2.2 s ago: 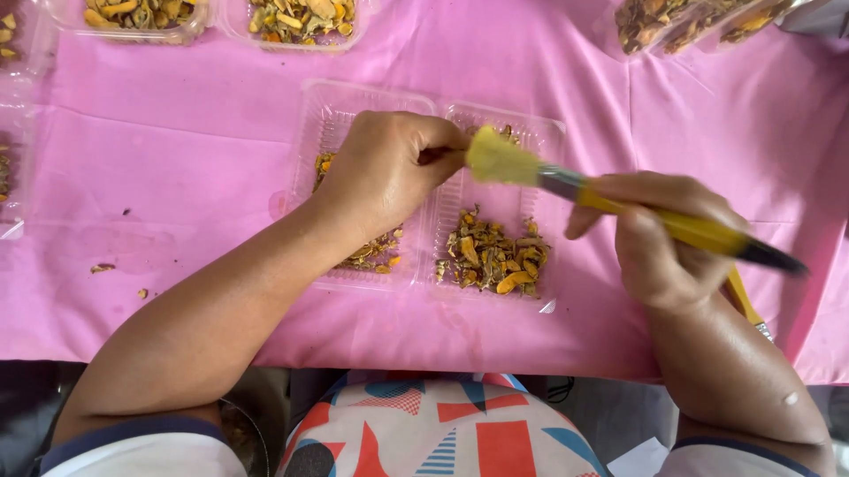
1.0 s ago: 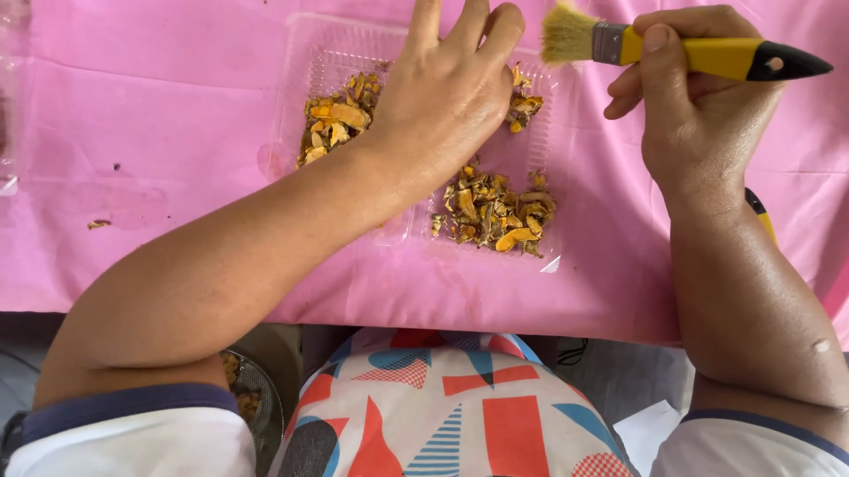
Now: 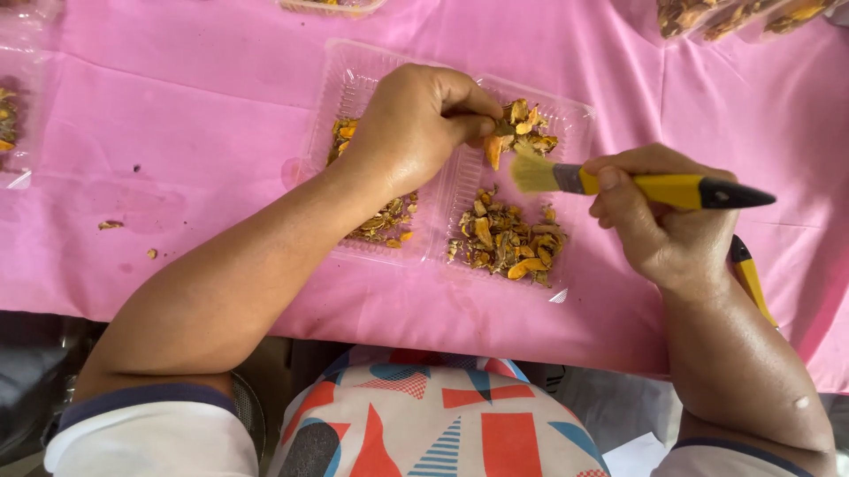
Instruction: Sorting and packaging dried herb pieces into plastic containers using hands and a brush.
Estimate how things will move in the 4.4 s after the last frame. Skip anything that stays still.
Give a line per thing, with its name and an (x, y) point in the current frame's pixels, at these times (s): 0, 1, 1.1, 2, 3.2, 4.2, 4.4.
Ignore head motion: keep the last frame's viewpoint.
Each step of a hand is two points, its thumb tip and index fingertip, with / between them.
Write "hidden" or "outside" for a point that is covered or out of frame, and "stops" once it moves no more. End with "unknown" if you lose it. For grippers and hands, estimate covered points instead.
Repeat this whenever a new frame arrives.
yellow and black paintbrush: (642, 186) (671, 119) (675, 117) (676, 119) (698, 91) (695, 104) (695, 105)
curved orange dried herb slice: (527, 268) (527, 268) (527, 268) (527, 268) (527, 268) (542, 252) (547, 262)
left hand: (496, 128)/(508, 117) (497, 115)/(490, 111) (492, 153)/(497, 135) (473, 230)/(470, 245) (506, 92)/(504, 100) (508, 237)/(510, 255) (530, 252)/(519, 265)
right hand: (615, 167)/(598, 160) (651, 96)/(634, 104) (653, 95)/(639, 102) (651, 101)/(638, 105) (706, 67)/(703, 78) (679, 78)/(659, 90) (676, 80)/(655, 89)

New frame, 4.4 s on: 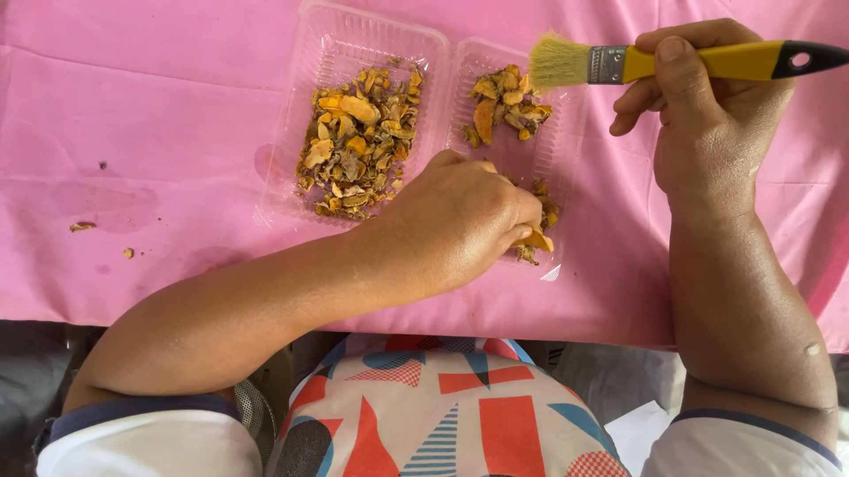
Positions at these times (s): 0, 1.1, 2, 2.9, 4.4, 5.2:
yellow and black paintbrush: (687, 62) (744, 79) (702, 65) (692, 76) (689, 142) (705, 93)
curved orange dried herb slice: (536, 241) (523, 93) hidden (474, 104) stops
left hand: (518, 232)/(508, 246) (515, 95)/(523, 87) (482, 72)/(482, 82) (472, 213)/(493, 222) (496, 103)/(494, 62) (483, 58)/(496, 63)
right hand: (667, 36)/(644, 48) (750, 76)/(732, 70) (709, 37)/(683, 55) (695, 50)/(674, 61) (665, 135)/(637, 116) (678, 64)/(658, 73)

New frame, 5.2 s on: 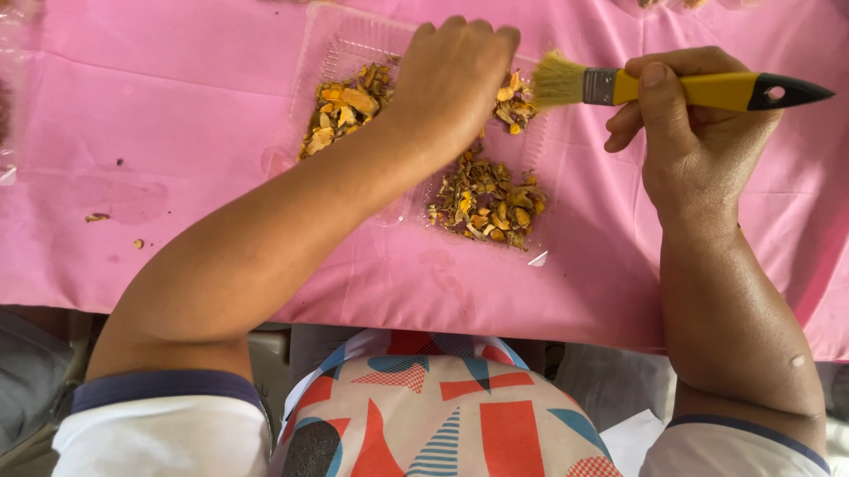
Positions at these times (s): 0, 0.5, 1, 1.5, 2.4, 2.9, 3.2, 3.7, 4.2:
yellow and black paintbrush: (679, 89) (673, 91) (682, 102) (665, 168) (655, 97) (673, 82) (681, 77) (671, 82) (672, 81)
left hand: (478, 66)/(491, 70) (500, 197)/(511, 206) (504, 190)/(504, 189) (471, 145)/(472, 134) (482, 119)/(470, 132) (476, 52)/(468, 68) (462, 74)/(465, 79) (497, 209)/(503, 219) (488, 204)/(504, 214)
right hand: (652, 63)/(636, 72) (647, 67)/(631, 75) (663, 76)/(646, 84) (636, 143)/(616, 130) (640, 83)/(615, 95) (649, 62)/(628, 70) (656, 57)/(638, 66) (649, 57)/(633, 68) (644, 57)/(627, 67)

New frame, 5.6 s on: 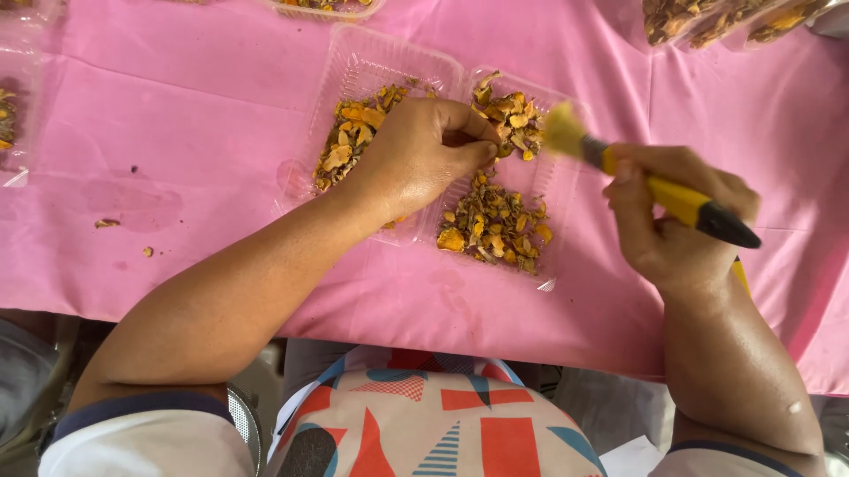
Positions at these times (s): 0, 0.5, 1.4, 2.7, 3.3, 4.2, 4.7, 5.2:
yellow and black paintbrush: (650, 183) (680, 133) (666, 143) (684, 138) (690, 129) (685, 135) (623, 212) (702, 145)
left hand: (491, 153)/(498, 154) (477, 108)/(489, 120) (450, 223)/(458, 237) (484, 112)/(529, 29) (484, 192)/(478, 196) (481, 220)/(479, 231) (498, 147)/(502, 142) (488, 139)/(502, 129)
right hand: (628, 169)/(617, 159) (661, 111)/(648, 106) (644, 118)/(632, 115) (650, 114)/(633, 125) (669, 103)/(656, 114) (654, 114)/(643, 119) (596, 198)/(585, 190) (694, 146)/(672, 133)

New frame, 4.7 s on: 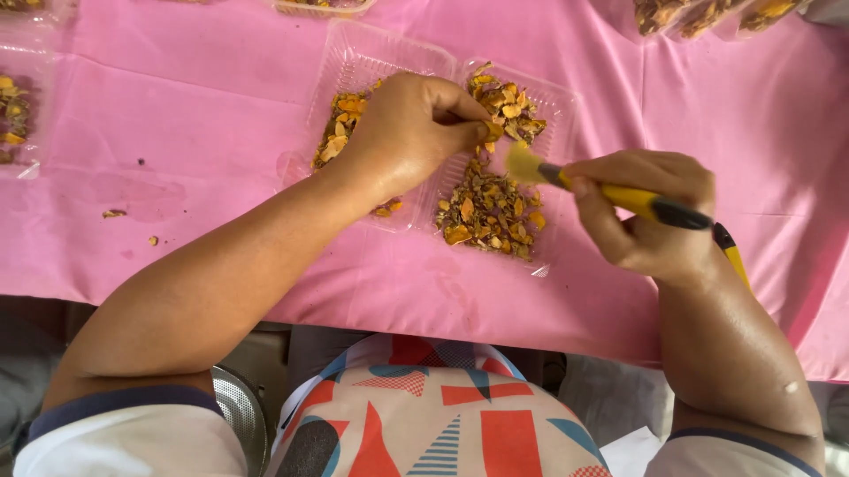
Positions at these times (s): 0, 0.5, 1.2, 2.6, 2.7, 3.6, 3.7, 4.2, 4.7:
yellow and black paintbrush: (610, 192) (685, 123) (687, 95) (652, 116) (652, 114) (665, 128) (672, 108) (659, 102) (653, 107)
left hand: (489, 134)/(493, 129) (479, 126)/(492, 115) (482, 90)/(487, 95) (469, 220)/(477, 235) (469, 217)/(476, 232) (514, 130)/(513, 105) (515, 129)/(517, 104) (497, 133)/(512, 147) (410, 397)/(411, 392)
right hand: (584, 179)/(574, 172) (676, 123)/(657, 113) (658, 75)/(646, 86) (635, 99)/(624, 103) (635, 98)/(624, 102) (644, 121)/(631, 110) (657, 93)/(647, 83) (639, 83)/(628, 80) (641, 86)/(628, 98)

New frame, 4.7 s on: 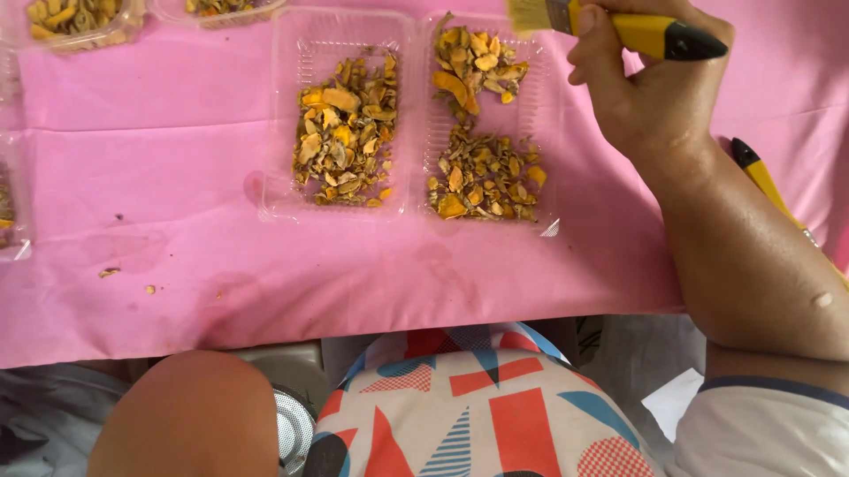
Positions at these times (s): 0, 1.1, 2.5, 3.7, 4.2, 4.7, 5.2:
yellow and black paintbrush: (617, 27) (602, 40) (634, 95) (624, 60) (624, 22) (619, 28) (631, 29)
broad orange dried herb chunk: (451, 205) hidden (460, 61) hidden hidden (475, 43) (475, 43)
left hand: (398, 412)/(395, 408) (434, 240)/(450, 234) (446, 70)/outside (459, 59)/(467, 36) (457, 41)/(458, 52) (448, 160)/(465, 171) (469, 140)/(480, 149)
right hand: (597, 6)/(587, 24) (578, 21)/(564, 22) (609, 81)/(599, 55) (592, 49)/(579, 62) (603, 7)/(595, 20) (595, 12)/(585, 21) (605, 13)/(594, 18)

